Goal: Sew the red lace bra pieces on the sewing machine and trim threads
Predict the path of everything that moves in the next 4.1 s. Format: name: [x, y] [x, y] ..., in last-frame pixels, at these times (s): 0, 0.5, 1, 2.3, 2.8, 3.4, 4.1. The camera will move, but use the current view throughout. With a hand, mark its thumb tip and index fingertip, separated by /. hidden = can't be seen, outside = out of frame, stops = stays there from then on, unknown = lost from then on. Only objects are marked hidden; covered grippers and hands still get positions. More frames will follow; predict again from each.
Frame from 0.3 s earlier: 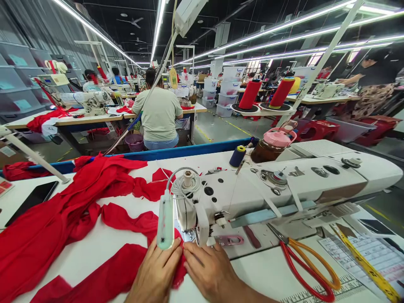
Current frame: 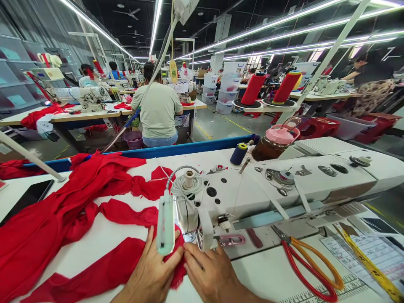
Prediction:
red lace bra: [146, 240] [149, 228] [148, 224] [148, 222] [147, 222] [145, 223] [144, 223]
left hand: [168, 260]/[184, 245] [175, 242]/[186, 234] unknown

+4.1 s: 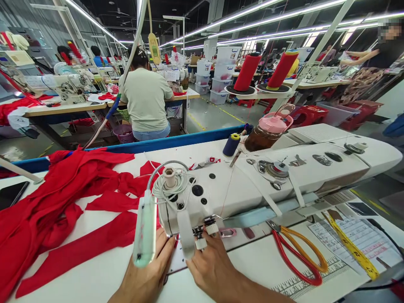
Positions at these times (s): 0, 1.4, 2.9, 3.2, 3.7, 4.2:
red lace bra: [131, 223] [121, 246] [165, 299] [170, 283] [172, 276] [172, 274]
left hand: [162, 251]/[177, 233] [160, 270]/[166, 250] unknown
right hand: [192, 251]/[193, 262] [192, 240]/[185, 245] outside outside/[176, 289] [189, 290]/[177, 274] [182, 293]/[173, 262]

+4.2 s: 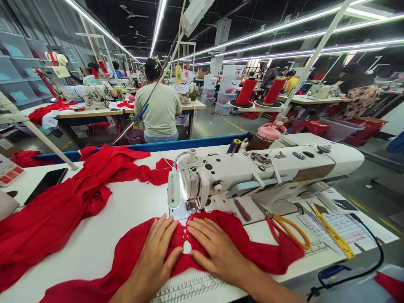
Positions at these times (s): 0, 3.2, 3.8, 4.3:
red lace bra: [186, 238] [186, 239] [188, 231] [189, 230]
left hand: [177, 244]/[178, 221] [187, 272]/[196, 277] [185, 243]/[183, 222] [184, 242]/[187, 222]
right hand: [193, 252]/[186, 229] [208, 232]/[196, 227] [189, 249]/[189, 222] [189, 247]/[191, 223]

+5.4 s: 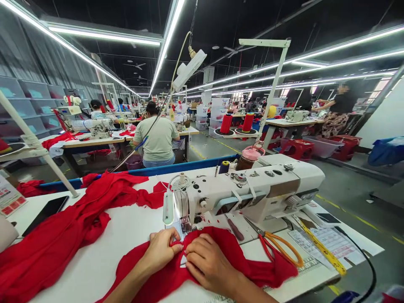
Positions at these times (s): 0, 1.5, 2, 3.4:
left hand: [179, 243]/[178, 239] [176, 259]/[180, 246] [179, 260]/[180, 244] [176, 274]/[180, 244]
right hand: [188, 259]/[187, 261] [188, 262]/[185, 243] [188, 262]/[184, 244] [188, 274]/[186, 244]

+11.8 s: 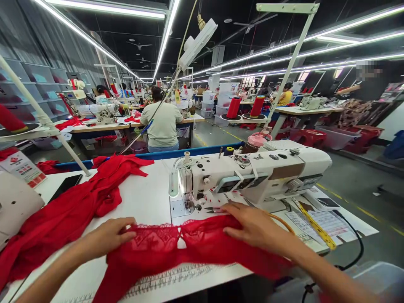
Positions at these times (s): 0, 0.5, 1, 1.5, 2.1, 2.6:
red lace bra: [181, 240] [183, 229] stops
left hand: [133, 235]/[133, 234] [177, 252]/[183, 237] [178, 247]/[178, 224] [176, 245]/[182, 226] [191, 256]/[194, 248] [172, 254]/[181, 246]
right hand: [229, 230]/[224, 218] [204, 240]/[193, 234] [194, 232]/[183, 228] [200, 229]/[188, 228] [206, 249]/[195, 248] [201, 240]/[191, 240]

